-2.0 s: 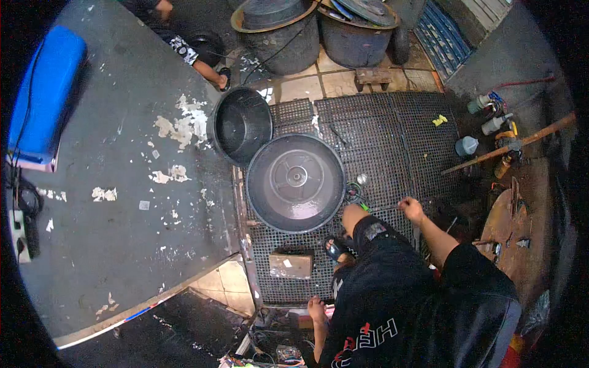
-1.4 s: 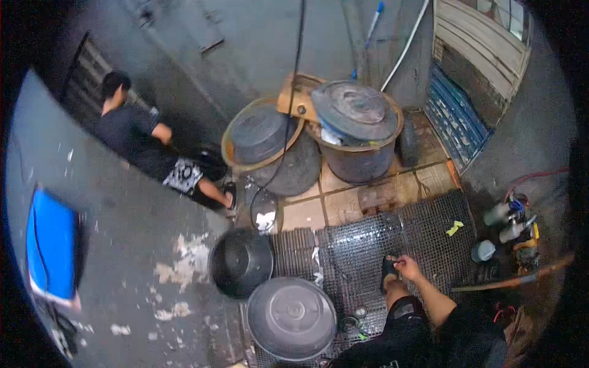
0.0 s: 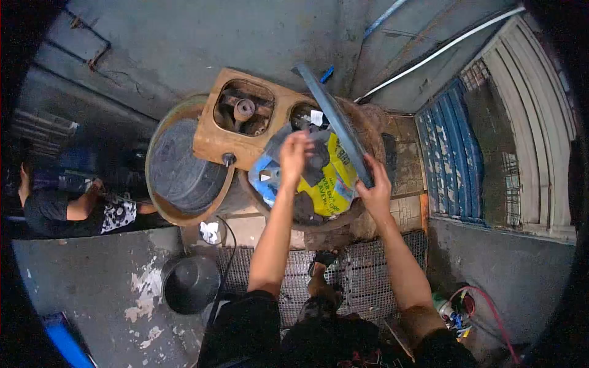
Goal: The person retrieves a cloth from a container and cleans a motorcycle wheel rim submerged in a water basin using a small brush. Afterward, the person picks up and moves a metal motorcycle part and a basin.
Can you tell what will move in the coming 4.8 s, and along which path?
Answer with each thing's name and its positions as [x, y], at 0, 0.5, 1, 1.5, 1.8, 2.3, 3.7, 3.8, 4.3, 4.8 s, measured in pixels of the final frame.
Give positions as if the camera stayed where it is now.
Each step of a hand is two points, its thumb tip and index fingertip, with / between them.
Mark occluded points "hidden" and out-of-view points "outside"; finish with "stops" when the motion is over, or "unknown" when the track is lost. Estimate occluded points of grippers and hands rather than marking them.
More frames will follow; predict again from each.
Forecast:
round gray bin lid: [335, 121] [344, 121] [342, 124] [319, 134] [311, 146] [300, 181] stops
gray cloth: [315, 155] [306, 149] [316, 150] [293, 230] [301, 322] outside outside outside outside outside
left hand: [302, 137]/[306, 134] [309, 172]/[299, 164] [295, 137]/[294, 143] [272, 232]/[273, 229] [285, 332]/[279, 327] outside outside unknown
right hand: [362, 181]/[369, 157] [367, 178]/[372, 156] [364, 182]/[372, 157] [336, 193]/[339, 167] [301, 230]/[296, 203] outside outside outside outside outside

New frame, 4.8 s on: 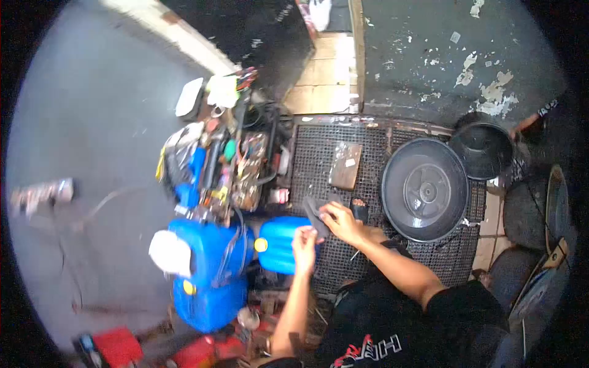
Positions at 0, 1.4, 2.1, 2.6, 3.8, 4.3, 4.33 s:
gray cloth: [315, 216] [308, 230] [283, 254] [290, 254] stops
left hand: [314, 229]/[312, 227] [299, 225]/[292, 223] [297, 278]/[291, 274] [321, 208]/[311, 209] [389, 144]/[388, 150] [359, 169]/[367, 170] [359, 170]/[368, 172]
right hand: [324, 214]/[322, 209] [298, 206]/[299, 202] [293, 253]/[293, 250] [385, 188]/[387, 190] [378, 191]/[377, 196] [408, 222]/[407, 223] [408, 223]/[407, 224]

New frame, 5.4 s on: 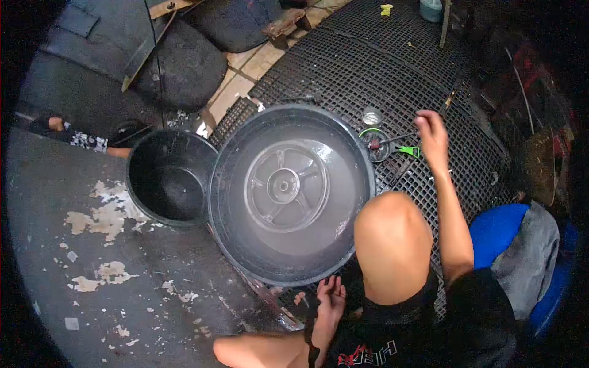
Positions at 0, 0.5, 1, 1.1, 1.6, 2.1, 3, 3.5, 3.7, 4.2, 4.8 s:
wide gray plastic basin: [292, 195] [292, 195] [293, 210] [294, 214] [295, 225] [292, 232] [280, 240] stops
silver motorcycle wheel rim: [283, 186] [283, 186] [289, 200] [291, 204] [292, 212] [291, 218] [285, 220] stops
small metal ladle: [371, 117] [371, 117] [380, 116] [383, 115] [379, 116] [364, 76] [274, 186] [272, 195] [265, 189] [244, 208] [257, 205]
left hand: [330, 284]/[324, 278] [320, 283]/[320, 282] [320, 300]/[318, 300] [318, 305]/[318, 306] [315, 316]/[312, 319] [308, 321]/[303, 321] [286, 324]/[282, 321] [280, 326]/[277, 323] [283, 325]/[280, 322] [282, 326]/[282, 327] [289, 327]/[279, 321]
right hand: [421, 120]/[420, 115] [409, 140]/[404, 132] [405, 153]/[401, 144] [405, 151]/[401, 141] [408, 137]/[410, 138] [396, 93]/[399, 103] [277, 187]/[274, 184] [278, 187]/[283, 182] [267, 190]/[271, 186] [244, 220]/[247, 215] [285, 193]/[290, 189]

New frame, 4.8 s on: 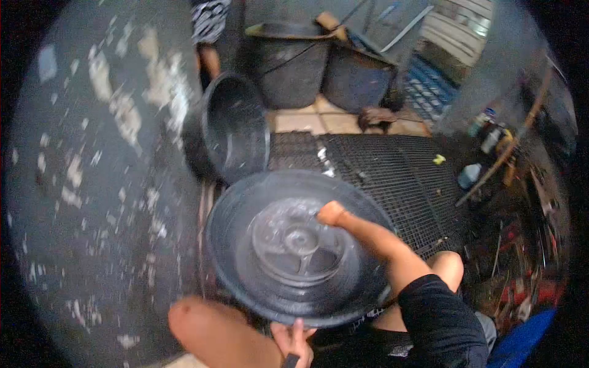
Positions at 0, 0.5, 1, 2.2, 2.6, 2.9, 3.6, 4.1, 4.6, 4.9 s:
wide gray plastic basin: [300, 247] [294, 255] [291, 256] [285, 261] [289, 256] [290, 256] [288, 260] [292, 256] [301, 254] [301, 254]
small metal ladle: [277, 214] [287, 218] [291, 220] [264, 213] [288, 223] [287, 220] [259, 221] [294, 222] [312, 217] [319, 210]
right hand: [323, 219]/[327, 219] [320, 210]/[322, 208] [322, 214]/[323, 212] [299, 217]/[302, 215] [322, 218]/[327, 218] [321, 214]/[325, 212] [299, 223]/[300, 221] [324, 219]/[327, 218] [344, 217]/[344, 214] [346, 215]/[347, 213]

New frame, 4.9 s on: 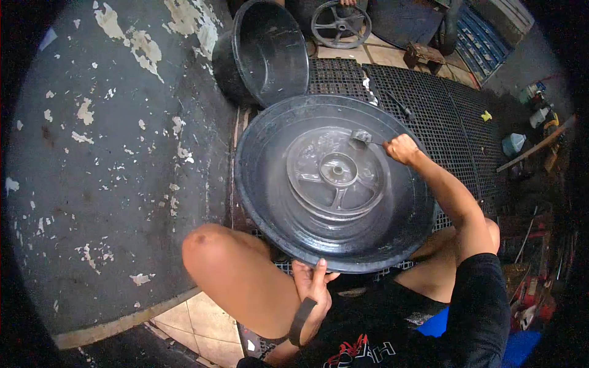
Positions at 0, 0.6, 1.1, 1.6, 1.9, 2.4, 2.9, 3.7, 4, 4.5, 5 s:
wide gray plastic basin: [336, 184] [325, 184] [323, 189] [324, 188] [327, 185] [327, 187] [330, 187] [331, 185] [336, 186] [337, 187] [370, 181]
small metal ladle: [360, 140] [331, 146] [291, 148] [307, 142] [329, 146] [330, 141] [322, 161] [339, 142] [358, 151] [342, 159] [381, 121]
right hand: [389, 149]/[390, 147] [364, 146]/[368, 146] [336, 152]/[338, 149] [351, 147]/[353, 145] [364, 147]/[367, 147] [366, 147]/[368, 143] [369, 159]/[371, 156] [373, 149]/[375, 147] [394, 158]/[396, 153] [390, 168]/[390, 164] [414, 142]/[416, 141]

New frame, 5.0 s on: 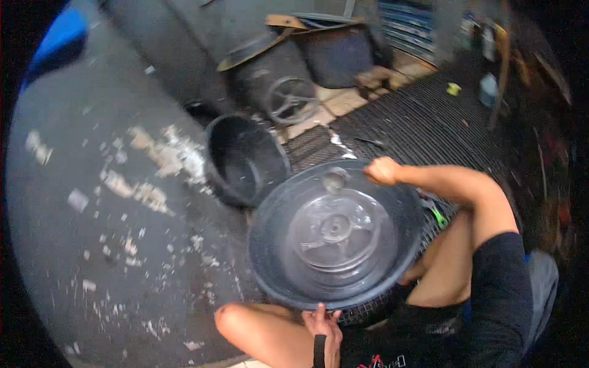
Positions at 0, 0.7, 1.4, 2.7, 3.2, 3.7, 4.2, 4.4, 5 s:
wide gray plastic basin: [336, 234] [354, 223] [346, 225] [303, 248] [304, 248] [309, 246] [320, 242] [325, 239] [346, 227]
small metal ladle: [334, 179] [448, 166] [451, 172] hidden hidden hidden hidden hidden hidden
small black and red brush: hidden [426, 189] [426, 189] [363, 220] [351, 241] [331, 240] [362, 207] [363, 199] [409, 160]
right hand: [371, 178]/[374, 175] [453, 187]/[453, 189] [439, 196]/[441, 195] [365, 211]/[368, 201] [354, 237]/[360, 234] [348, 227]/[349, 225] [373, 192]/[377, 189] [378, 187]/[382, 183] [432, 161]/[436, 171]

